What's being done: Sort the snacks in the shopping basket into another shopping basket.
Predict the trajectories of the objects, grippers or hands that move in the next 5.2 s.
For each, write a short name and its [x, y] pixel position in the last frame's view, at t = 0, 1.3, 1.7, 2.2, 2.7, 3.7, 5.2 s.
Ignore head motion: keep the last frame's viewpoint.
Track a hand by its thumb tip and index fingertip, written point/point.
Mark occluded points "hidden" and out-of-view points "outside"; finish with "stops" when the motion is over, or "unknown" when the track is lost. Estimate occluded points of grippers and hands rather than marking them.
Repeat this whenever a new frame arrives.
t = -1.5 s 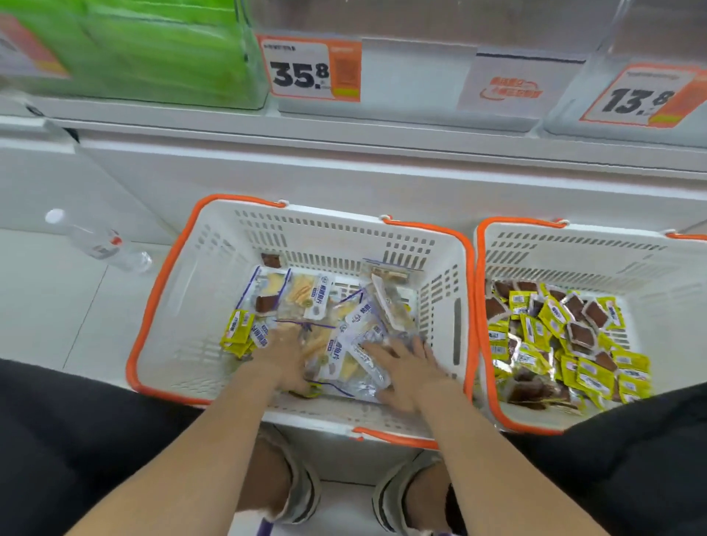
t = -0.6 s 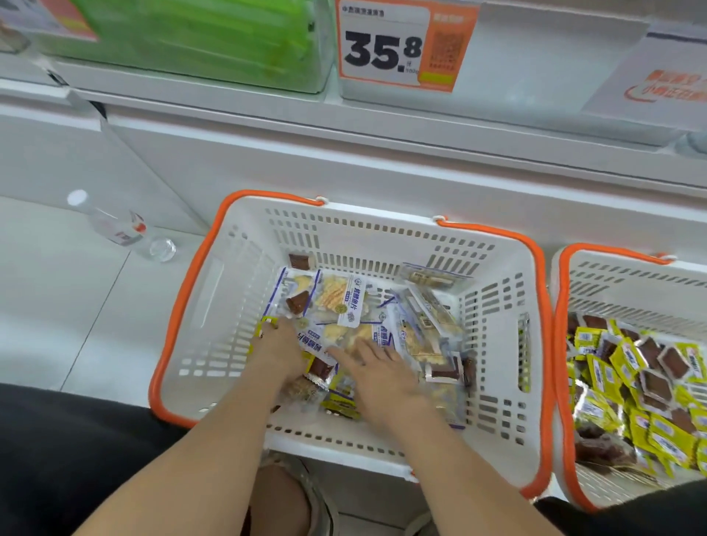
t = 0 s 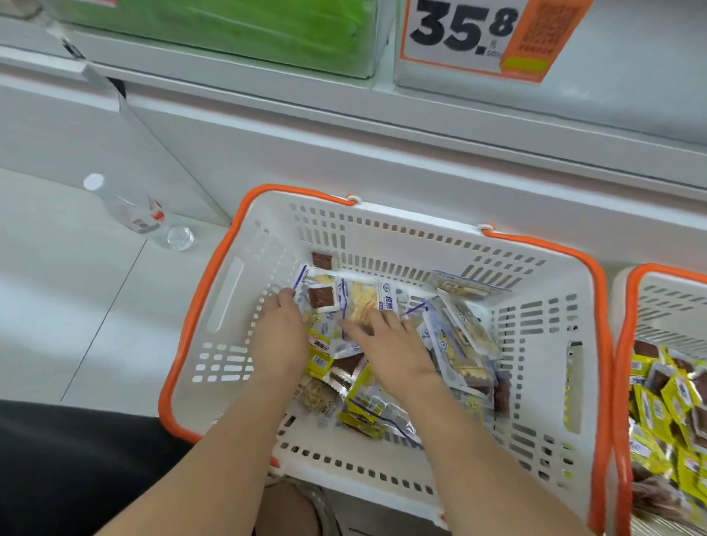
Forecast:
handful of yellow snack packets: [320, 335] [351, 309] [339, 305] [332, 291] [338, 310] [310, 347] [581, 385]
clear and blue fish snack packets: [431, 354] [446, 330] stops
left hand: [285, 327]/[287, 299] [308, 311]/[330, 267] [314, 303]/[332, 248] [316, 310]/[313, 256] [334, 309]/[339, 283] [273, 352]/[277, 313] [517, 368]/[553, 341]
right hand: [386, 354]/[343, 310] [355, 326]/[386, 333] [339, 331]/[365, 278] [337, 305]/[352, 281] [362, 333]/[345, 315] [299, 365]/[318, 333] [544, 363]/[552, 337]

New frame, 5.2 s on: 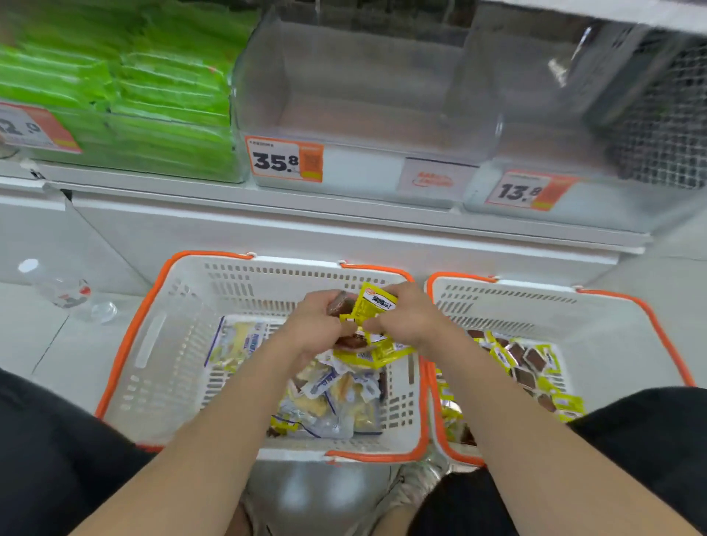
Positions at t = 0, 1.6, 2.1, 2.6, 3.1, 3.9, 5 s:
handful of yellow snack packets: hidden [259, 365] [259, 365] [259, 365] [256, 353] [246, 340] [258, 338]
clear and blue fish snack packets: [331, 392] [323, 330] [327, 323] [336, 327] [333, 338] [325, 357] [325, 357]
left hand: [351, 335]/[366, 314] [237, 351]/[223, 358] [248, 353]/[260, 318] [271, 376]/[260, 349] [251, 384]/[247, 368] [268, 414]/[257, 383] [282, 375]/[271, 344]
right hand: [368, 330]/[372, 315] [326, 359]/[301, 324] [328, 345]/[291, 320] [333, 379]/[310, 350] [295, 378]/[305, 367] [282, 358]/[278, 351] [282, 405]/[298, 373]

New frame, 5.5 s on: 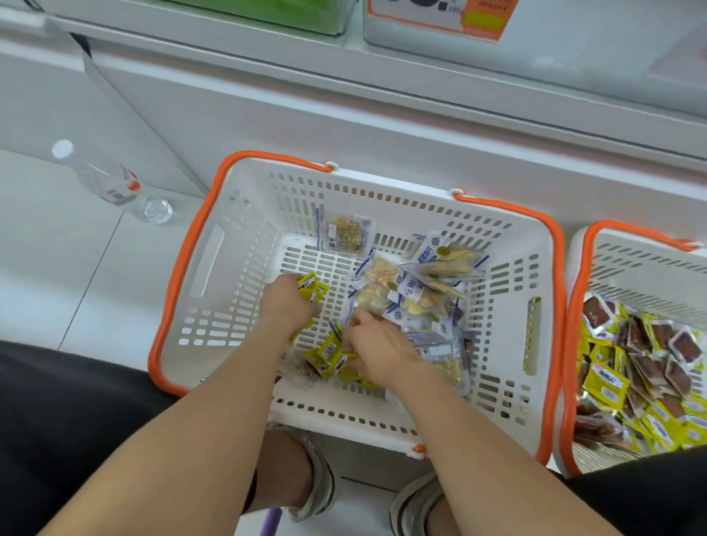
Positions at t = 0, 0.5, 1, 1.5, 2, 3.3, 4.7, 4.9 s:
handful of yellow snack packets: [309, 294] [444, 327] outside hidden hidden hidden hidden hidden
handful of yellow snack packets: hidden [353, 363] [353, 363] [353, 363] [351, 359] [383, 344] stops
clear and blue fish snack packets: [414, 293] [414, 293] [414, 293] [414, 293] [414, 293] [403, 285] [393, 265] [381, 259]
left hand: [320, 307]/[305, 301] [383, 235]/[393, 233] [663, 338]/[640, 327] [369, 339]/[357, 342] [309, 374]/[310, 339] [352, 351]/[335, 349] [326, 248]/[319, 241] [344, 273]/[337, 251]
right hand: [360, 356]/[351, 344] [408, 259]/[413, 249] [670, 339]/[624, 316] [446, 359]/[432, 346] [394, 367]/[376, 349] [416, 334]/[414, 320] [440, 319]/[448, 300] [406, 338]/[399, 325]

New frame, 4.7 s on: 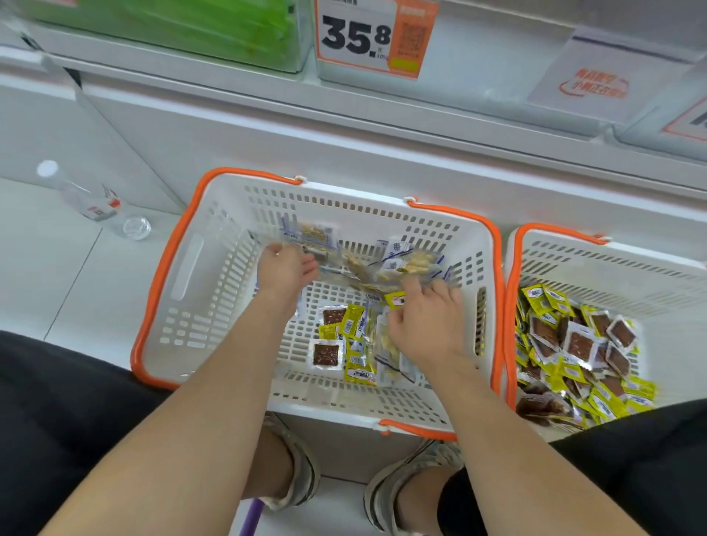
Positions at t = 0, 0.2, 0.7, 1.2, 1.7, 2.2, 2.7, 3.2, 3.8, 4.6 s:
handful of yellow snack packets: [347, 340] [347, 340] [347, 340] [347, 340] [347, 329] [351, 321] [338, 323] [351, 314] [586, 303] hidden
clear and blue fish snack packets: [359, 267] [348, 262] [353, 263] [345, 284] [345, 284] [345, 284] [345, 284] [345, 284] [345, 284] [361, 307]
left hand: [297, 253]/[291, 248] [315, 276]/[308, 256] [367, 294]/[338, 265] [328, 329]/[329, 295] [305, 323]/[312, 300] [323, 364]/[330, 331] [330, 348]/[316, 313] [353, 311]/[339, 320] [476, 279]/[484, 286] [399, 358]/[401, 314]
right hand: [400, 310]/[408, 294] [372, 330]/[365, 319] [414, 331]/[413, 322] [397, 362]/[381, 325] [380, 365]/[359, 343] [367, 313]/[370, 300] [339, 322]/[350, 312] [347, 298]/[349, 298] [553, 304]/[563, 295] [418, 335]/[437, 302]

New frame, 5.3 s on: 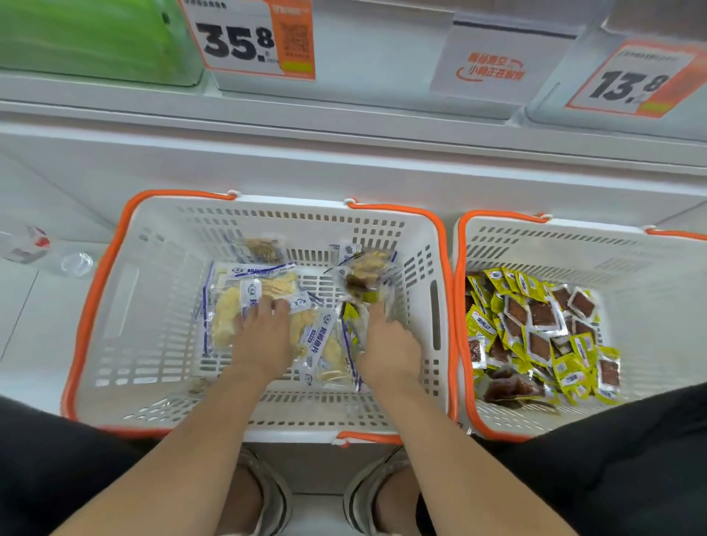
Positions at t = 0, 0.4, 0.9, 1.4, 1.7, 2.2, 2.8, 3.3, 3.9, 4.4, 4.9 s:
handful of yellow and brown snack packets: hidden hidden hidden hidden hidden [357, 302] [370, 308] [354, 310] [318, 327] [281, 330] [271, 311]
clear and blue fish snack packets: [298, 326] [288, 315] [264, 312] [254, 313] [262, 307] [251, 314] [258, 319] stops
left hand: [280, 341]/[285, 308] [290, 275]/[301, 287] [278, 303]/[286, 291] [321, 341]/[306, 309] [287, 278]/[291, 306] [331, 341]/[337, 330] [361, 322]/[365, 296] [345, 314]/[350, 302] [305, 331]/[318, 322] [267, 334]/[282, 325] [273, 314]/[273, 291]
right hand: [376, 353]/[376, 306] [304, 329]/[313, 293] [348, 337]/[347, 322] [361, 344]/[355, 313] [339, 302]/[341, 276] [383, 339]/[380, 324] [383, 332]/[380, 296] [368, 353]/[373, 326] [361, 349]/[359, 326] [353, 341]/[347, 333] [338, 341]/[326, 351]

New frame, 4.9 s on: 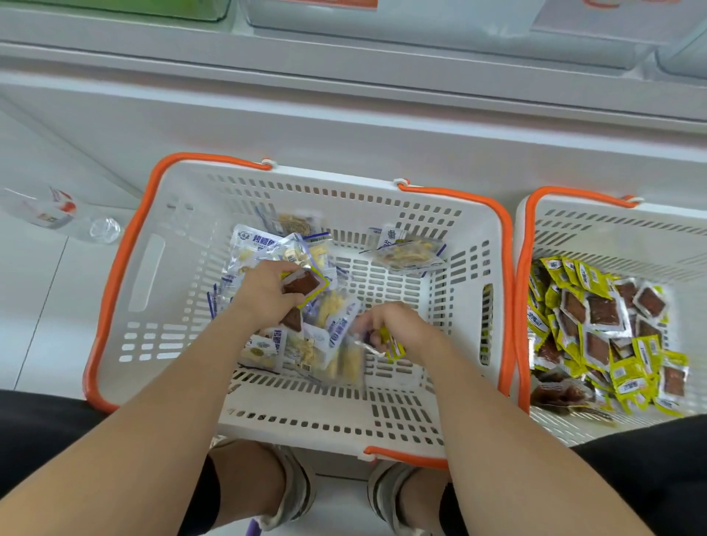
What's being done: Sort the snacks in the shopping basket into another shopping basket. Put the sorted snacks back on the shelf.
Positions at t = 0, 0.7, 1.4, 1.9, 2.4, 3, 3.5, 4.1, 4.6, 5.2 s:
white shopping basket with orange handles: [309, 307] [309, 307] [309, 307] [309, 307] [309, 307] [309, 307] [309, 307] [321, 307] [404, 321] [413, 319]
white shopping basket with orange handles: [616, 315] [616, 315] [616, 315] [616, 315] [616, 315] [616, 315] [696, 339] outside outside outside
handful of yellow and brown snack packets: [300, 292] [294, 291] [410, 295] [644, 323] hidden hidden hidden hidden hidden hidden
single yellow snack packet: hidden hidden hidden [458, 425] [446, 378] [433, 326] hidden hidden hidden hidden
clear and blue fish snack packets: [285, 315] [285, 315] [285, 315] [285, 315] [285, 315] [285, 315] [285, 315] [285, 315] [285, 315] [375, 316]
left hand: [303, 295]/[303, 270] [302, 293]/[292, 270] [409, 295]/[416, 269] [634, 334]/[634, 261] [384, 364]/[390, 347] [412, 326]/[410, 308] [496, 355]/[494, 337] [544, 399]/[518, 323] [516, 376]/[517, 355] [321, 362]/[330, 311]
right hand: [372, 329]/[358, 339] [400, 341]/[392, 318] [406, 247]/[384, 279] [680, 275]/[628, 294] [462, 330]/[444, 314] [438, 314]/[426, 289] [552, 347]/[558, 359] [597, 349]/[581, 358] [579, 356]/[562, 325] [448, 340]/[443, 335]

